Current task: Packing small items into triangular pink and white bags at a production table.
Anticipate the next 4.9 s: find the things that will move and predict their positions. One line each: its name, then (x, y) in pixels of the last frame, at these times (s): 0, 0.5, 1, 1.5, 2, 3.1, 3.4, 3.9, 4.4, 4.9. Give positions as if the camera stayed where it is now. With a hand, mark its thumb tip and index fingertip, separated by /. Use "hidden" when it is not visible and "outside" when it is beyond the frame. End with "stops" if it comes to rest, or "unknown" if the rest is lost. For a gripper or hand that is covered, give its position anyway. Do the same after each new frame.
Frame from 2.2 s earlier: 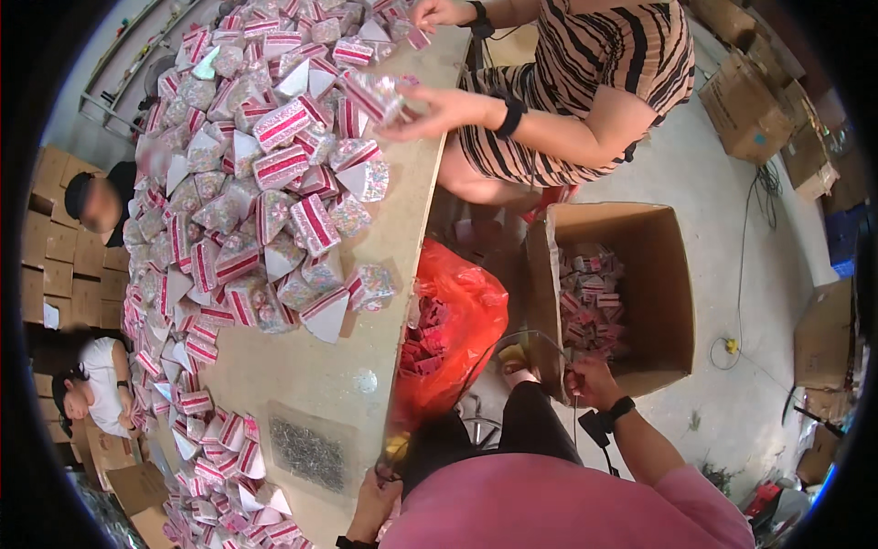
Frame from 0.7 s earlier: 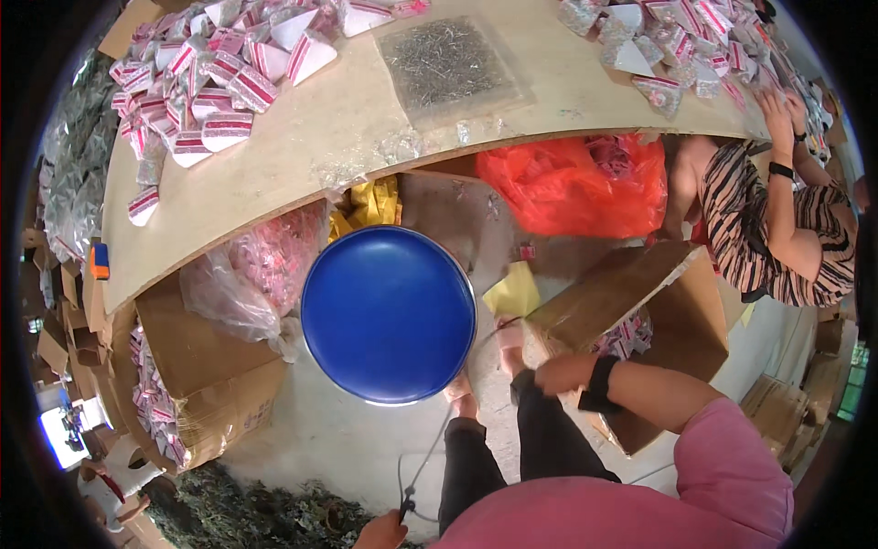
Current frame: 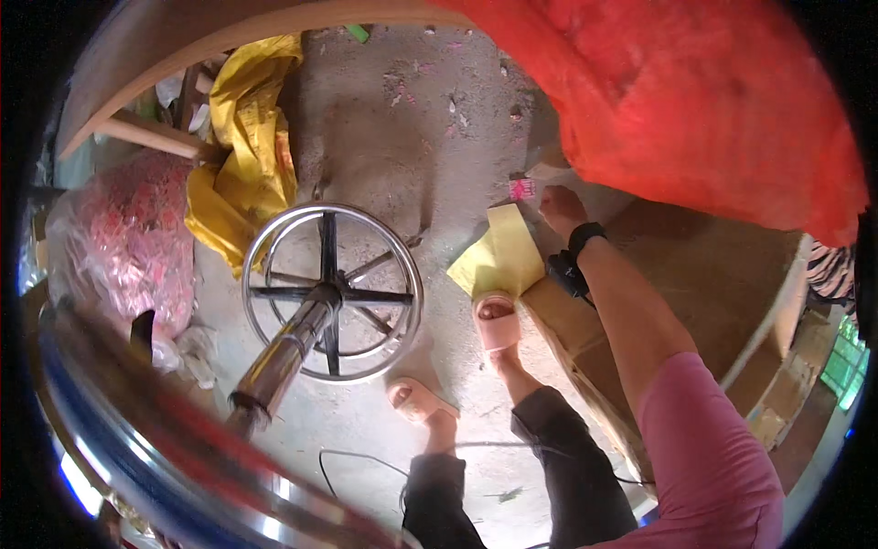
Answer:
small pink tag: (520, 189) (515, 190) (514, 193) (515, 219) hidden outside hidden outside hidden hidden
blue round stool: (178, 460) (178, 460) (178, 460) (178, 460) (178, 460) (252, 419) (259, 406) (255, 476) (250, 513) (198, 543)
yellow paper sheet: (498, 257) (498, 257) (498, 257) (498, 257) (468, 275) (276, 116) stops
right hand: (539, 205)/(543, 204) (530, 192)/(527, 173) (523, 192)/(521, 176) (519, 215)/(521, 214) (484, 249)/(485, 247) (576, 523)/(566, 525) outside outside/(540, 548) outside unknown

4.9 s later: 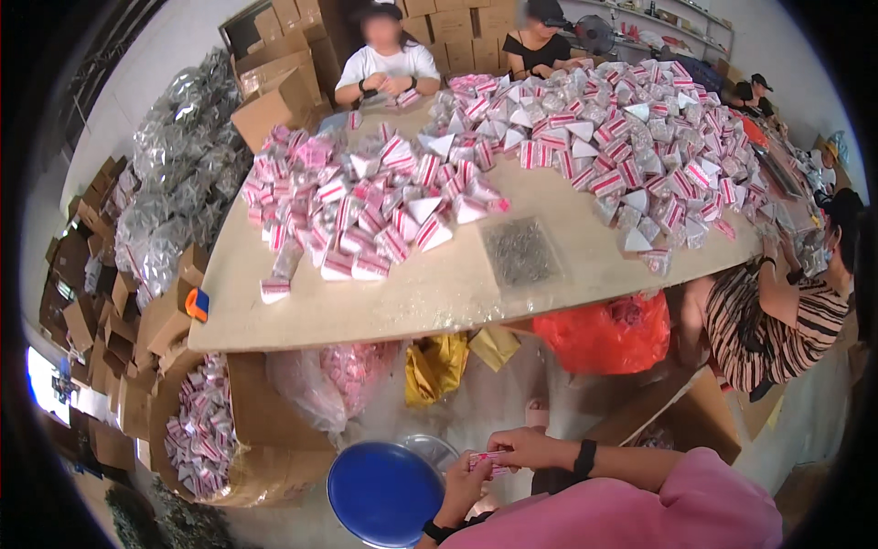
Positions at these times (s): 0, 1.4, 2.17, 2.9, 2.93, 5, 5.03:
small pink tag: (490, 463) (478, 316) (472, 274) (473, 229) (474, 225) (529, 233) (529, 233)
left hand: (487, 460)/(488, 463) (470, 310)/(472, 315) (468, 266)/(467, 273) (466, 224)/(469, 230) (465, 219)/(468, 224) (513, 235)/(523, 229) (513, 237)/(524, 231)
right hand: (492, 462)/(493, 459) (504, 272)/(503, 271) (515, 248)/(522, 249) (529, 247)/(525, 250) (529, 245)/(526, 248) (527, 205)/(528, 207) (528, 204)/(529, 207)

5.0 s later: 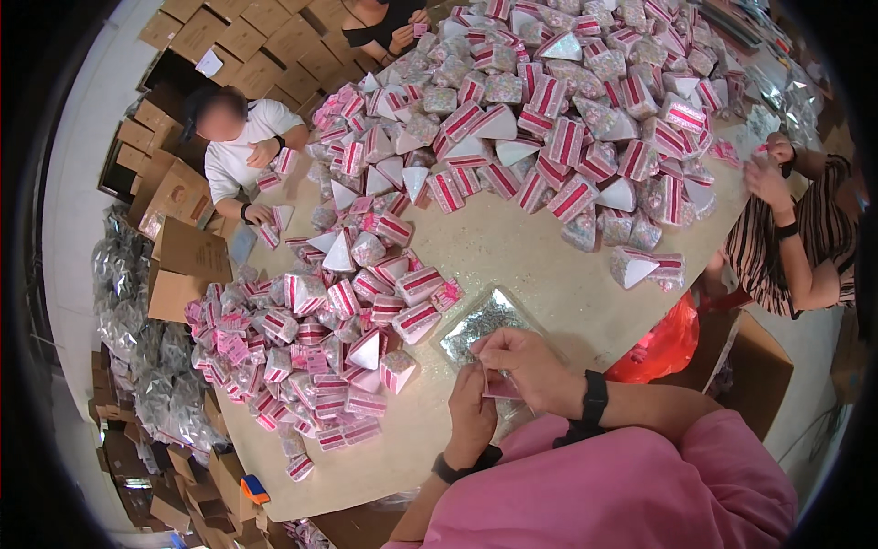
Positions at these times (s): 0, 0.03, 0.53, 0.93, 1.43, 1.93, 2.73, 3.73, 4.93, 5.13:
small pink tag: (502, 387) (502, 388) (499, 395) (526, 397) (538, 403) hidden hidden (665, 308) (606, 380) hidden
pink and white triangular cake-slice piece: (632, 268) (632, 268) (632, 268) (632, 268) (632, 268) (632, 268) (645, 260) (558, 412) (479, 355) (475, 357)
left hand: (483, 383)/(492, 375) (484, 386)/(494, 376) (478, 383)/(474, 385) (479, 383)/(475, 380) (485, 404)/(482, 389) (488, 374)/(498, 387) (643, 276)/(629, 254) (543, 394)/(572, 387) (447, 362)/(478, 331) (461, 382)/(472, 332)
right hand: (483, 356)/(485, 357) (484, 355)/(486, 358) (487, 373)/(490, 373) (489, 374)/(493, 383) (495, 392)/(504, 398) (502, 390)/(503, 380) (676, 367)/(673, 365) (677, 269)/(675, 273) (569, 340)/(559, 338) (535, 370)/(521, 361)

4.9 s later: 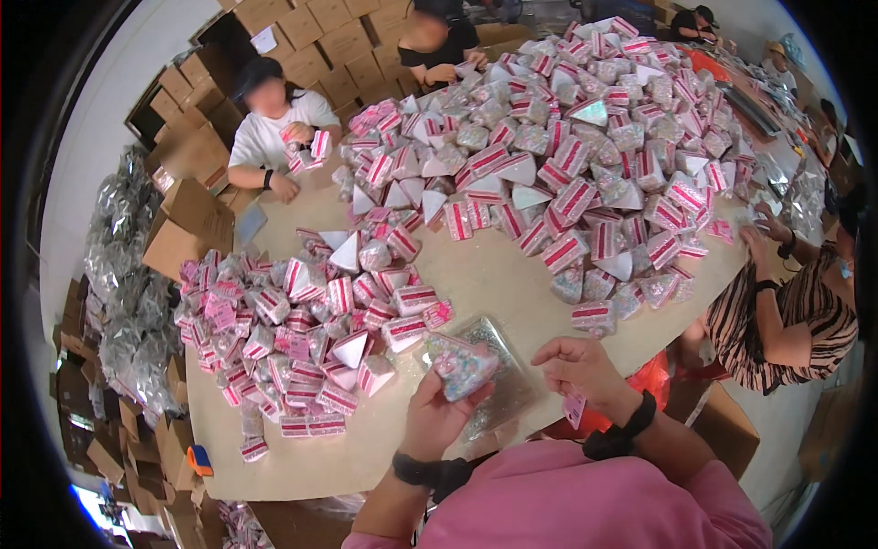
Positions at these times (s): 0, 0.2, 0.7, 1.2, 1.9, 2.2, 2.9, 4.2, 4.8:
pink and white triangular cake-slice piece: (461, 366) (457, 365) (453, 363) (453, 359) (457, 350) (456, 349) (460, 363) (448, 374) (434, 377)
left hand: (432, 365)/(464, 346) (444, 380)/(459, 343) (474, 393)/(445, 343) (480, 388)/(440, 338) (486, 382)/(434, 335) (487, 381)/(428, 334) (472, 392)/(452, 350) (437, 396)/(445, 365) (457, 400)/(416, 359)
right hand: (546, 367)/(537, 364) (513, 382)/(501, 373) (497, 385)/(486, 376) (500, 379)/(491, 372) (506, 372)/(496, 364) (510, 381)/(513, 371) (488, 371)/(484, 370) (475, 386)/(467, 385) (478, 402)/(469, 395)

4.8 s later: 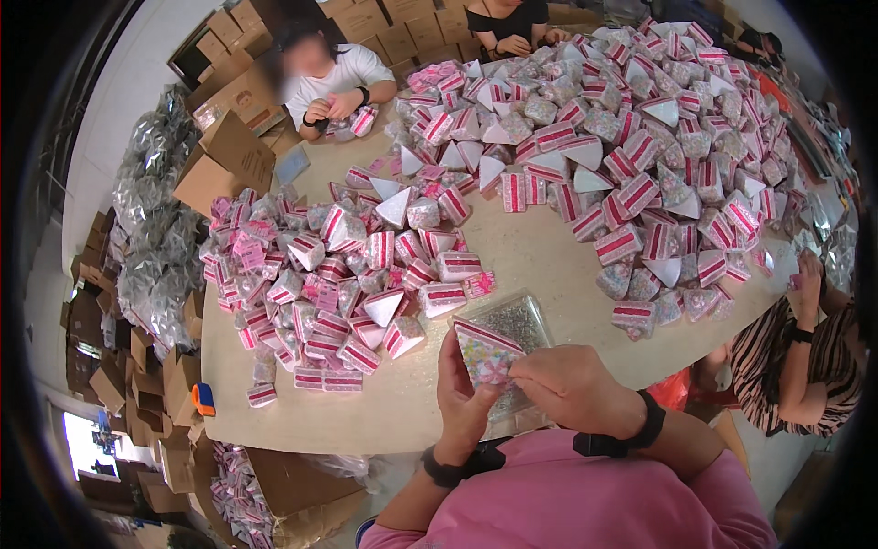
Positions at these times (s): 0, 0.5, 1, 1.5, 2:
left hand: (499, 379)/(458, 328) (504, 388)/(458, 332) (513, 396)/(453, 334) (515, 390)/(438, 340) (509, 385)/(453, 342)

